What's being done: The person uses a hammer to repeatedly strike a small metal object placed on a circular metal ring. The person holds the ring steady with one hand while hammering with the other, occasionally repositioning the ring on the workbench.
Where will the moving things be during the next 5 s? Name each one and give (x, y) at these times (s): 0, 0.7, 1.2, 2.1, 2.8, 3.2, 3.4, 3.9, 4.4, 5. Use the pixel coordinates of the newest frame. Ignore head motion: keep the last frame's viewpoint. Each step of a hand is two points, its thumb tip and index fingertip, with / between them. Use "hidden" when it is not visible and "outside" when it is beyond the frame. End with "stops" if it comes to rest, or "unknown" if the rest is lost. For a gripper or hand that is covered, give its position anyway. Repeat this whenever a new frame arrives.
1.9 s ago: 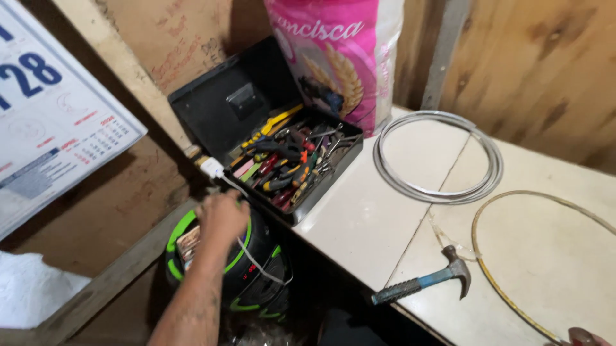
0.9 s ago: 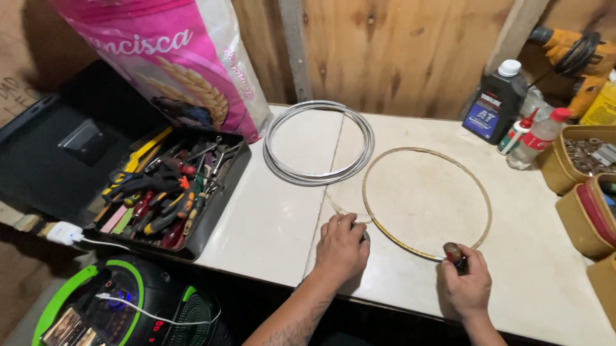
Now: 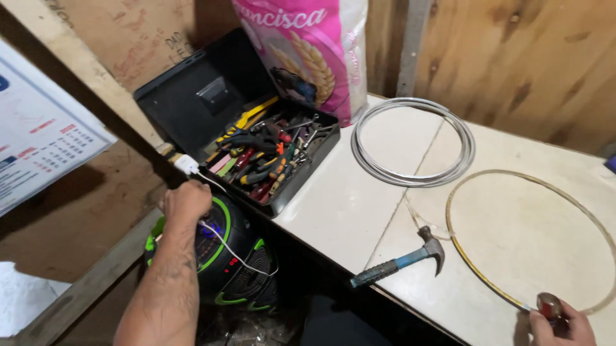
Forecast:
left hand: (206, 184)/(206, 190) (206, 191)/(198, 194) (207, 191)/(203, 195) (211, 193)/(205, 196) (212, 192)/(206, 195) (211, 195)/(208, 196) (217, 199)/(210, 197) stops

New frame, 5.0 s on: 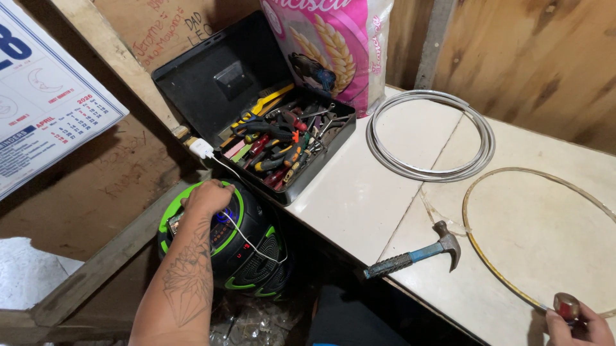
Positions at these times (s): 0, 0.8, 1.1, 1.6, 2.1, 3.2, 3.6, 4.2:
blue-handled claw hammer: (422, 254) (422, 254) (422, 254) (380, 260) (400, 272) stops
stubby red-handled screwdriver: (567, 309) (567, 308) (568, 308) (553, 308) (568, 311) (557, 291) (555, 295) (551, 296)
left hand: (233, 186)/(221, 186) (234, 187)/(222, 188) (235, 186)/(221, 183) (348, 278)/(347, 256) (391, 287)/(396, 267) (400, 285)/(405, 269) stops
right hand: (550, 310)/(565, 301) (552, 307)/(564, 301) (554, 308)/(562, 302) (532, 303)/(543, 300) (552, 310)/(558, 301) (542, 295)/(553, 284) (544, 297)/(554, 284) (539, 299)/(549, 286)

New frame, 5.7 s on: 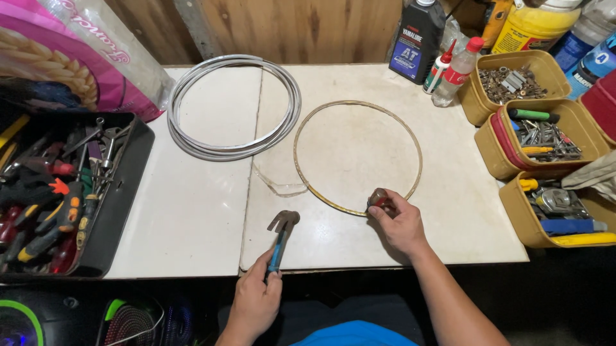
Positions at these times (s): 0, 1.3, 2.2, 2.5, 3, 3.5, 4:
blue-handled claw hammer: (276, 254) (357, 217) (349, 214) (351, 215) (359, 209) (351, 217) (364, 209)
left hand: (274, 273)/(276, 247) (351, 245)/(352, 209) (343, 242)/(343, 208) (343, 243)/(344, 209) (350, 240)/(349, 204) (344, 246)/(344, 212) (353, 244)/(354, 205)
right hand: (371, 208)/(373, 196) (367, 215)/(365, 211) (369, 213)/(371, 202) (369, 213)/(370, 201) (370, 213)/(370, 205) (370, 213)/(370, 202) (366, 214)/(368, 208)

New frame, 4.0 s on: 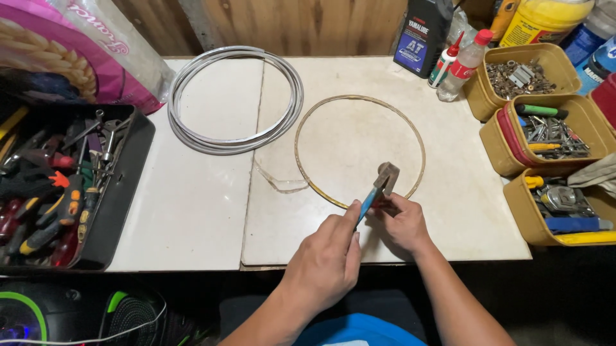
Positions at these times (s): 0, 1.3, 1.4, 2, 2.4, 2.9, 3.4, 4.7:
blue-handled claw hammer: (366, 205) (319, 228) (330, 222) (334, 208) (268, 255) (268, 248) (270, 246) (390, 229)
stubby red-handled screwdriver: (380, 202) (376, 198) (376, 198) (379, 198) (417, 206) (416, 218) (408, 213) (404, 217)
thin gold metal ring: (360, 154) (360, 154) (360, 154) (360, 154) (370, 164) stops
left hand: (355, 240)/(356, 201) (316, 250)/(313, 221) (327, 247)/(324, 217) (327, 235)/(326, 204) (267, 275)/(263, 250) (267, 267)/(260, 243) (270, 266)/(262, 241) (380, 256)/(383, 221)
right hand: (368, 210)/(370, 204) (369, 210)/(371, 200) (369, 210)/(372, 199) (372, 208)/(376, 198) (409, 214)/(414, 207) (405, 226)/(410, 212) (401, 222)/(402, 213) (399, 225)/(396, 214)

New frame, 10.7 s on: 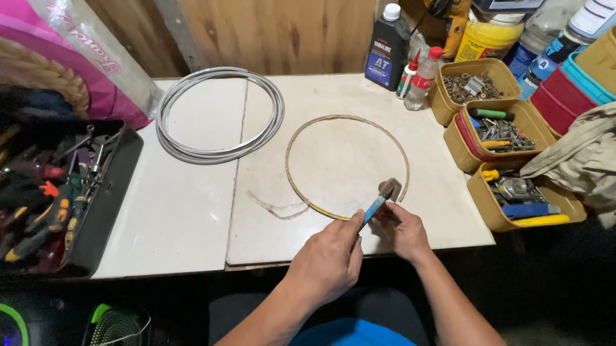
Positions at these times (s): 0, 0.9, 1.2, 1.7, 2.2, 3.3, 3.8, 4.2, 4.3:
blue-handled claw hammer: (369, 214) (369, 216) (369, 218) (373, 211) (351, 214) (226, 215) stops
stubby red-handled screwdriver: (383, 211) (384, 211) (383, 212) (384, 211) (371, 209) (383, 187) (403, 198) (409, 201) (409, 200)
left hand: (358, 245)/(361, 211) (358, 246)/(361, 212) (358, 248)/(361, 215) (358, 244)/(363, 210) (340, 241)/(342, 210) (330, 231)/(332, 220) (349, 242)/(355, 233) (338, 240)/(339, 229) (331, 241)/(332, 229)
right hand: (374, 220)/(374, 209) (377, 217)/(376, 208) (378, 218)/(376, 208) (376, 219)/(374, 208) (381, 216)/(383, 198) (381, 194)/(386, 180) (404, 203)/(407, 190) stops

